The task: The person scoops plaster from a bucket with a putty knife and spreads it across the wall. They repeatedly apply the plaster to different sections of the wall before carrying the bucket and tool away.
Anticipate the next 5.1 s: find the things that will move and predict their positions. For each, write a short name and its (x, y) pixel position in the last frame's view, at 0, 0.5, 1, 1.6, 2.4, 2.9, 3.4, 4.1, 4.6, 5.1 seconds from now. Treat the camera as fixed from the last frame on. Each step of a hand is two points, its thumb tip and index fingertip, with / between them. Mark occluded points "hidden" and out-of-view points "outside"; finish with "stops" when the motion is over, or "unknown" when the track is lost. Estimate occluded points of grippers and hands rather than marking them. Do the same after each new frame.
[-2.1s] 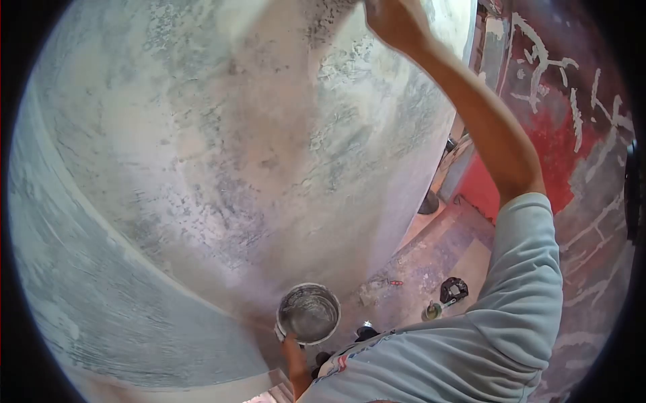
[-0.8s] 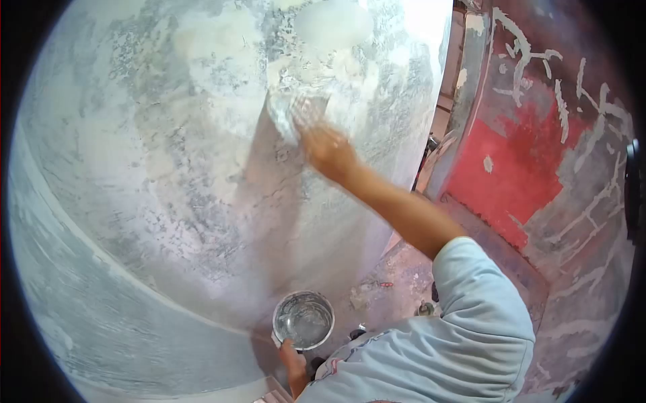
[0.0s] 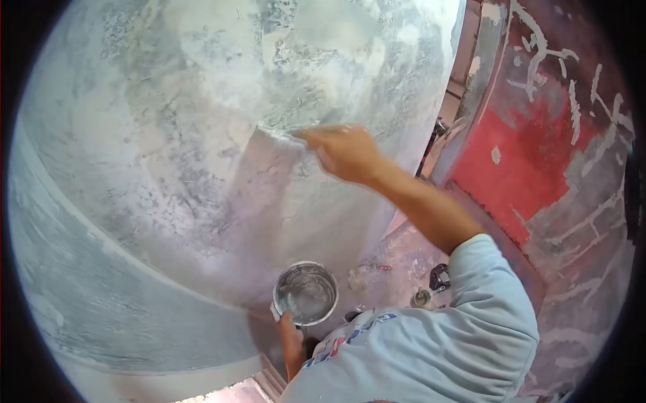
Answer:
small white plaster bucket: (306, 293) (303, 299) (291, 306) (294, 306) (283, 304) (290, 303) (293, 302) (288, 305) (299, 296) (316, 294)
wide putty knife: (285, 136) (259, 133) (285, 41) (272, 130) (338, 36) (332, 101) (280, 160) (346, 39) (281, 99) (319, 59)
left hand: (290, 315)/(279, 302) (289, 322)/(281, 312) (279, 325)/(275, 318) (279, 326)/(274, 318) (270, 324)/(264, 315) (274, 321)/(272, 313) (275, 325)/(272, 316) (275, 324)/(271, 316) (282, 307)/(277, 298) (299, 321)/(292, 306)
right hand: (319, 132)/(303, 121) (281, 144)/(265, 128) (299, 67)/(294, 49) (302, 130)/(281, 119) (345, 54)/(339, 38) (345, 112)/(339, 99) (313, 162)/(298, 150) (354, 55)/(349, 39) (301, 116)/(286, 98) (335, 73)/(324, 64)

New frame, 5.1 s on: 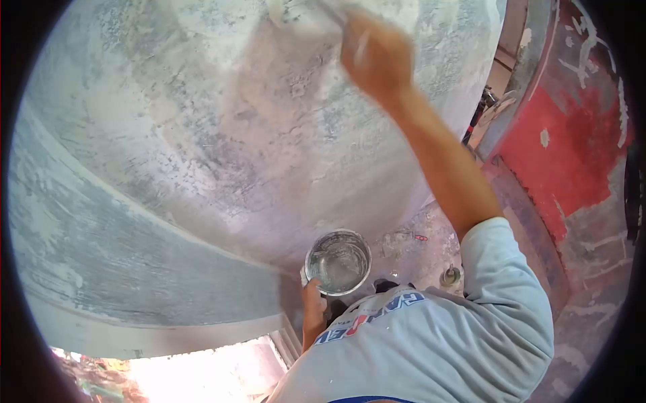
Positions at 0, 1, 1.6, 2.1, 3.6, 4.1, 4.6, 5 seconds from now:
small white plaster bucket: (338, 262) (367, 248) (360, 243) (370, 242) (369, 248) (367, 245) stops
wide putty knife: (329, 12) outside (379, 28) outside outside outside outside (368, 23)
left hand: (317, 287)/(312, 271) (351, 268)/(341, 252) (348, 260)/(337, 244) (356, 261)/(346, 244) (355, 269)/(344, 253) (355, 267)/(343, 251) (355, 264)/(343, 247) unknown
right hand: (350, 26)/(336, 18) outside (394, 40)/(386, 23) (402, 8)/outside outside outside outside (401, 33)/(381, 23)

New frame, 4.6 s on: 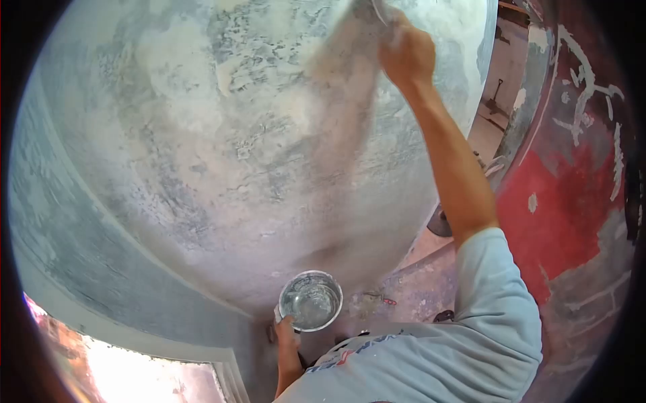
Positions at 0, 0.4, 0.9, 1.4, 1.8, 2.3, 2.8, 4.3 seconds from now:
small white plaster bucket: (311, 300) (307, 302) (303, 304) (307, 301) (305, 301) (305, 297) (293, 289) (265, 282)
wide putty knife: (382, 12) (302, 95) (353, 85) (306, 136) (324, 118) (365, 25) hidden outside
right hand: (389, 29)/(384, 13) (335, 104)/(316, 95) (382, 98)/(367, 83) (340, 134)/(320, 124) (352, 128)/(333, 115) (379, 39)/(374, 20) (430, 73)/(425, 69) outside

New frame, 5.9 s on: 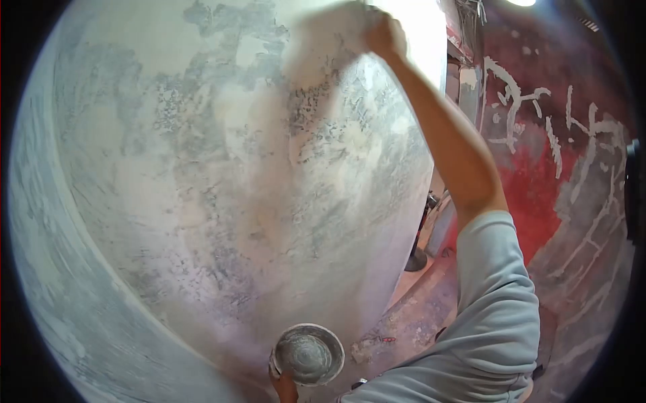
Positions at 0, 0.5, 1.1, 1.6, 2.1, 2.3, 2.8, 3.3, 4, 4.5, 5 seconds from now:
small white plaster bucket: (308, 355) (293, 359) (301, 358) (310, 362) (314, 367) (309, 365) (328, 352) (346, 346) (372, 335) (395, 327) (398, 332)
wide putty knife: (371, 20) (396, 44) (378, 113) (383, 134) (388, 157) (389, 166) (376, 225) (364, 270) (406, 294) (411, 321) (411, 333)
left hand: (285, 367)/(268, 358) (266, 378)/(245, 374) (282, 373)/(266, 363) (289, 378)/(280, 369) (294, 380)/(284, 368) (291, 381)/(279, 368) (320, 369)/(305, 359) unknown
right hand: (360, 27)/(363, 27) (399, 51)/(400, 46) (378, 125)/(378, 132) (378, 147)/(383, 151) (386, 176)/(386, 174) (379, 182)/(379, 184) (415, 176)/(416, 175) (379, 277)/(373, 271) (415, 290)/(400, 291) (419, 316)/(404, 317) (424, 334)/(412, 333)

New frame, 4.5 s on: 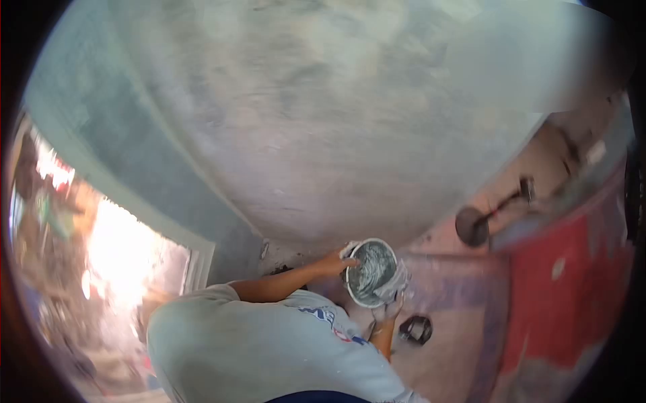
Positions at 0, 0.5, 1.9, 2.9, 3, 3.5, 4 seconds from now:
small white plaster bucket: (371, 272) (370, 279) (374, 398) outside outside outside outside
wide putty knife: (393, 283) (380, 292) outside outside outside outside outside
left hand: (359, 264)/(359, 246) (362, 237)/(361, 240) (422, 275)/(420, 272) outside outside outside outside
right hand: (402, 287)/(393, 273) (386, 305)/(383, 294) outside outside outside outside outside

